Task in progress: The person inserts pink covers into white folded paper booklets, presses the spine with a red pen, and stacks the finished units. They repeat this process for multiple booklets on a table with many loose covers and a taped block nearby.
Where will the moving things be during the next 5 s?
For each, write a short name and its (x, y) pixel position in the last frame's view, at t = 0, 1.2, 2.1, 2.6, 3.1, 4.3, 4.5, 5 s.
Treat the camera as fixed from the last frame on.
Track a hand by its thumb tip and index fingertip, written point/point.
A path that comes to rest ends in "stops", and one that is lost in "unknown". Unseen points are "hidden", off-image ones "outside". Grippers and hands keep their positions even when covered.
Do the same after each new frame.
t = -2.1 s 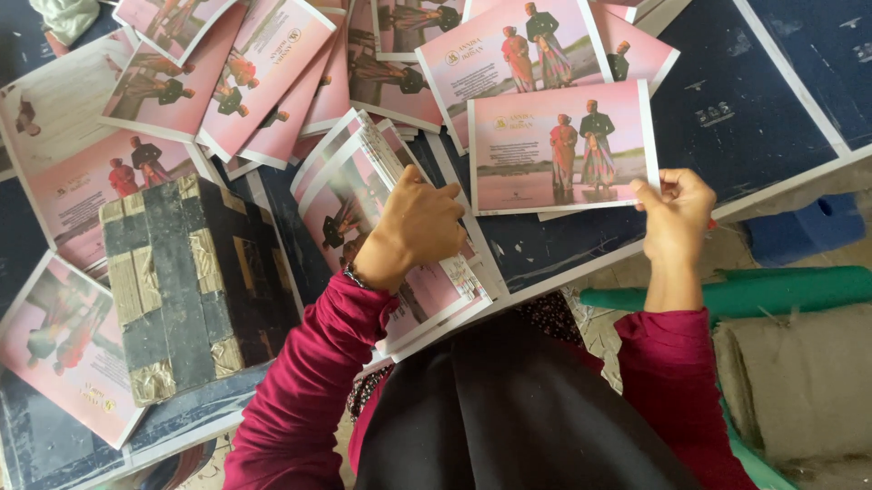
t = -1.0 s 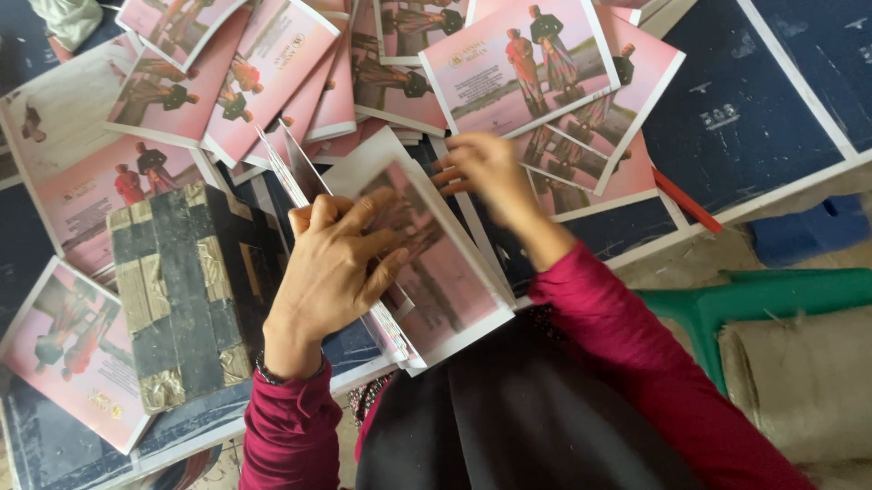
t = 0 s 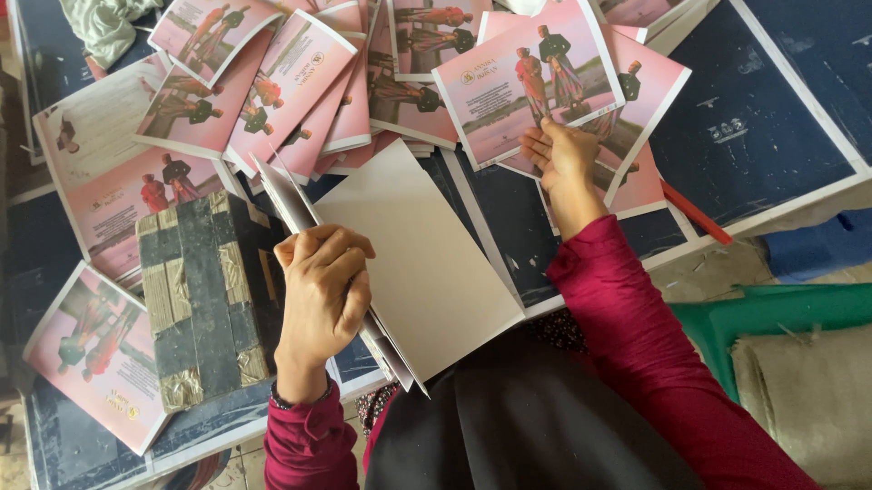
stack of nested folded cards: (388, 265) (403, 265) (407, 258) (405, 255) (391, 259) (396, 264) stops
pink folded cover: (529, 82) (396, 267) hidden hidden hidden hidden hidden hidden
pink folded cover: (629, 112) (629, 112) (587, 135) (574, 105) (568, 114) (581, 135) (531, 147) (355, 254)
left hand: (368, 272)/(368, 288) (398, 288)/(406, 219) (397, 269)/(380, 277) (391, 265)/(375, 277) (374, 271)/(362, 289) (383, 274)/(376, 289) (377, 279)/(392, 227) (381, 286)/(403, 255)
right hand: (546, 116)/(545, 124) (401, 242)/(367, 258) (628, 147)/(655, 136) (630, 89)/(646, 57) (525, 42)/(530, 1) (634, 183)/(658, 195) (590, 212)/(604, 219) (567, 204)/(611, 178)

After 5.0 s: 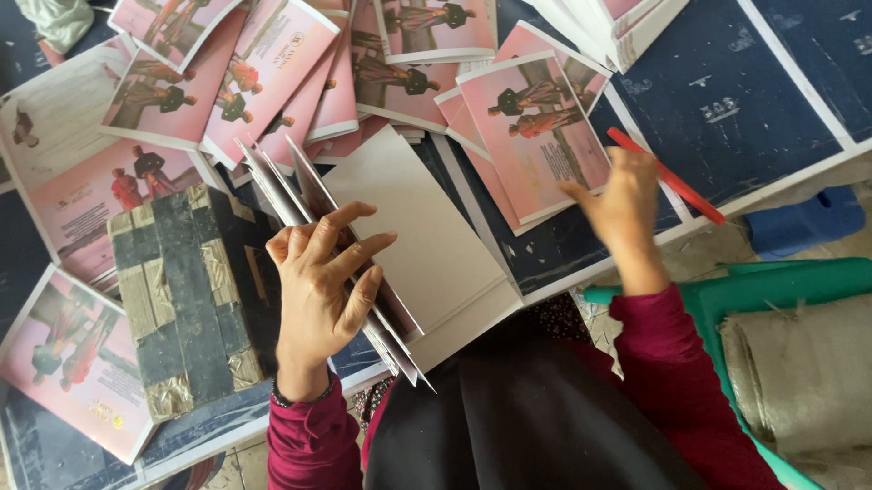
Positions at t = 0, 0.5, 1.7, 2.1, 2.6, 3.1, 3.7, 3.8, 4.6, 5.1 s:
pink folded cover: (534, 133) (571, 117) hidden hidden hidden hidden hidden hidden hidden hidden
pink folded cover: (561, 68) (561, 68) (532, 102) (534, 100) (493, 138) (388, 270) hidden hidden hidden hidden
pink folded cover: (488, 170) (488, 170) (488, 170) (488, 170) (488, 170) (488, 170) (518, 147) (520, 148) (328, 252) hidden
left hand: (377, 276)/(398, 243) (353, 279)/(355, 288) (369, 287)/(361, 297) (366, 283)/(357, 297) (363, 286)/(364, 248) (382, 280)/(391, 234) (375, 281)/(364, 282) (375, 282)/(364, 282) (373, 286)/(380, 246) (359, 281)/(352, 294)
right hand: (561, 186)/(604, 158) (629, 158)/(653, 154) (523, 169)/(557, 146) (569, 149)/(590, 131) (548, 182)/(539, 130) (439, 298)/(400, 280) (566, 198)/(605, 176) (567, 198)/(606, 175) (431, 350)/(413, 325) (485, 53)/(495, 37)

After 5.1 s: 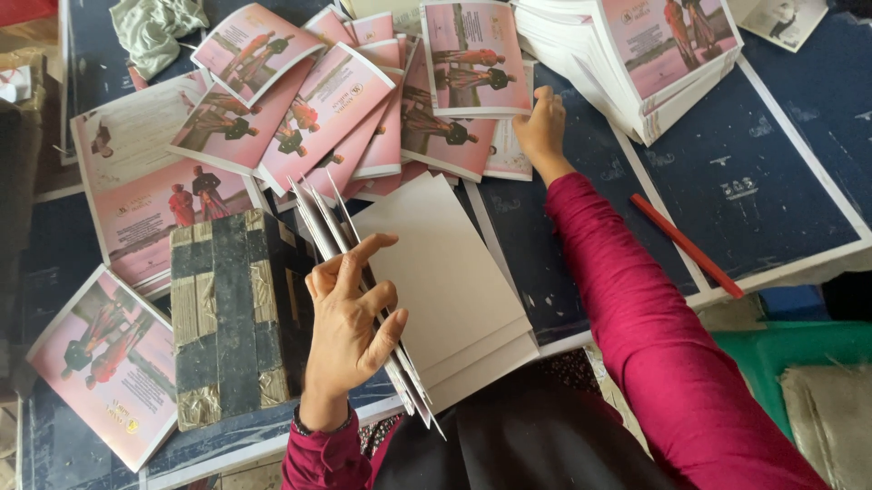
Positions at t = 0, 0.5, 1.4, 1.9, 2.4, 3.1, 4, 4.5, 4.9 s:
stack of nested folded cards: (416, 293) (410, 293) (427, 287) (404, 296) (397, 289) (383, 294) (408, 310) (420, 291) (427, 296)
pink folded cover: (474, 57) (470, 52) (577, 93) (419, 282) hidden hidden hidden hidden hidden
pink folded cover: (326, 118) (326, 118) (326, 118) (326, 118) (326, 113) (324, 114) (414, 116) (619, 161) (619, 161)
pink folded cover: hidden hidden hidden hidden hidden hidden (435, 185) (515, 162) (515, 162)
pink folded cover: hidden hidden hidden hidden hidden hidden (375, 44) (660, 101) (660, 101)
small bunch of pink covers: hidden hidden hidden hidden hidden hidden (479, 193) (700, 246) (700, 246)
left hand: (404, 312)/(390, 323) (393, 312)/(384, 323) (411, 310)/(390, 320) (400, 306)/(415, 248) (376, 305)/(380, 318) (375, 303)/(377, 314) (377, 315)/(377, 324) (384, 310)/(387, 322) (386, 308)/(389, 320)
right hand: (523, 114)/(534, 102) (526, 95)/(532, 101) (682, 1)/(667, 16) (363, 162)/(382, 176) (368, 88)/(412, 74) (362, 101)/(398, 89) (483, 122)/(495, 103) (533, 230)/(515, 235) (637, 219)/(642, 225)

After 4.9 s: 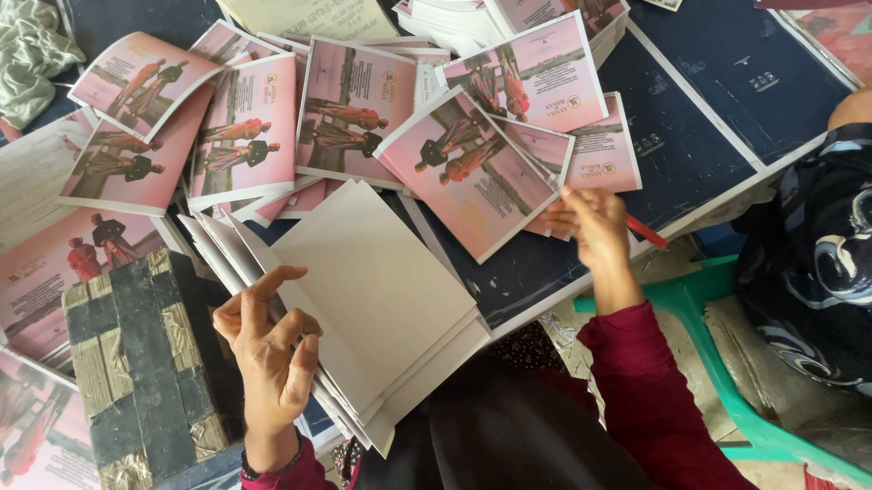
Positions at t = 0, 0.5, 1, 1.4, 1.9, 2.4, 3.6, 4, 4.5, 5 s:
stack of nested folded cards: (352, 310) (352, 308) (360, 312) (363, 305) (363, 299) (361, 307) (358, 303) (368, 298) (365, 298) (360, 300)
pink folded cover: (466, 170) (473, 183) (525, 177) (364, 309) hidden hidden hidden hidden hidden hidden
pink folded cover: (433, 156) (433, 156) (433, 156) (433, 156) (456, 186) (436, 169) hidden hidden hidden hidden
pink folded cover: (538, 157) (538, 157) (538, 157) (538, 157) (538, 157) (538, 157) (422, 268) hidden hidden hidden
pink folded cover: (525, 79) (525, 79) (525, 79) (525, 79) (525, 79) (525, 79) (525, 79) (524, 90) (501, 110) (529, 110)
left hand: (304, 334)/(318, 343) (330, 338)/(321, 348) (367, 315)/(338, 261) (372, 317)/(359, 307) (359, 306)/(342, 330) (351, 316)/(356, 261) (380, 318)/(378, 248) (362, 302)/(350, 333) (358, 300)/(348, 331) (358, 311)/(362, 280)
right hand: (560, 192)/(565, 197) (521, 219)/(540, 221) (501, 211)/(506, 188) (418, 344)/(401, 343) (502, 245)/(504, 251) (474, 260)/(483, 227) (417, 359)/(392, 319) (552, 128)/(579, 98) (551, 109)/(581, 84) (566, 154)/(592, 110)

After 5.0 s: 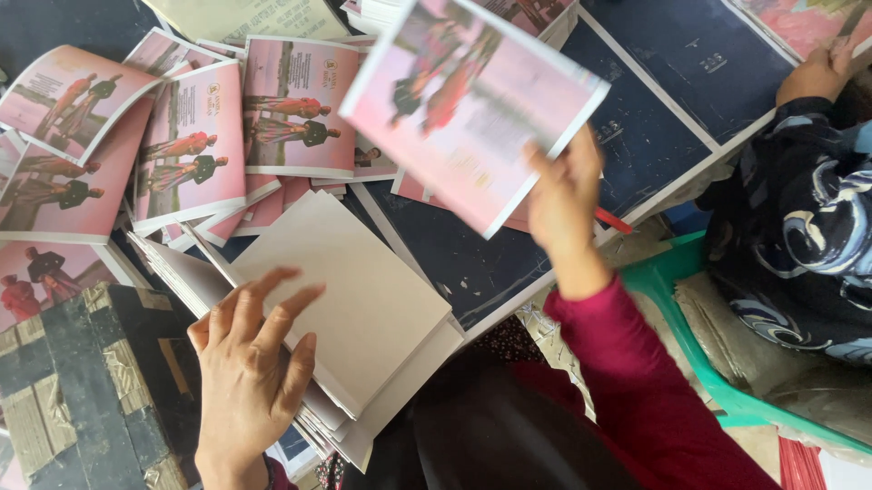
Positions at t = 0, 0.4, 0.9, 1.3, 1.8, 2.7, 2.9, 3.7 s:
pink folded cover: (473, 109) (319, 311) hidden hidden hidden hidden hidden hidden
pink folded cover: (576, 154) (576, 154) (515, 144) (499, 145) (401, 302) (337, 326) (321, 332) hidden
pink folded cover: (457, 171) (457, 171) (457, 171) (457, 171) (457, 171) (497, 148) (488, 149) (461, 143)
left hand: (312, 332)/(315, 298) (326, 333)/(338, 279) (329, 325)/(337, 312) (329, 327)/(331, 272) (337, 326)/(350, 293) (321, 323)/(346, 283) (319, 326)/(336, 303) (314, 327)/(325, 296)
right hand: (519, 150)/(542, 104) (453, 308)/(430, 235) (570, 151)/(583, 144) (550, 207)/(573, 181) (514, 223)/(499, 202) (545, 156)/(574, 141) (546, 147)/(577, 132) (518, 144)/(523, 126)

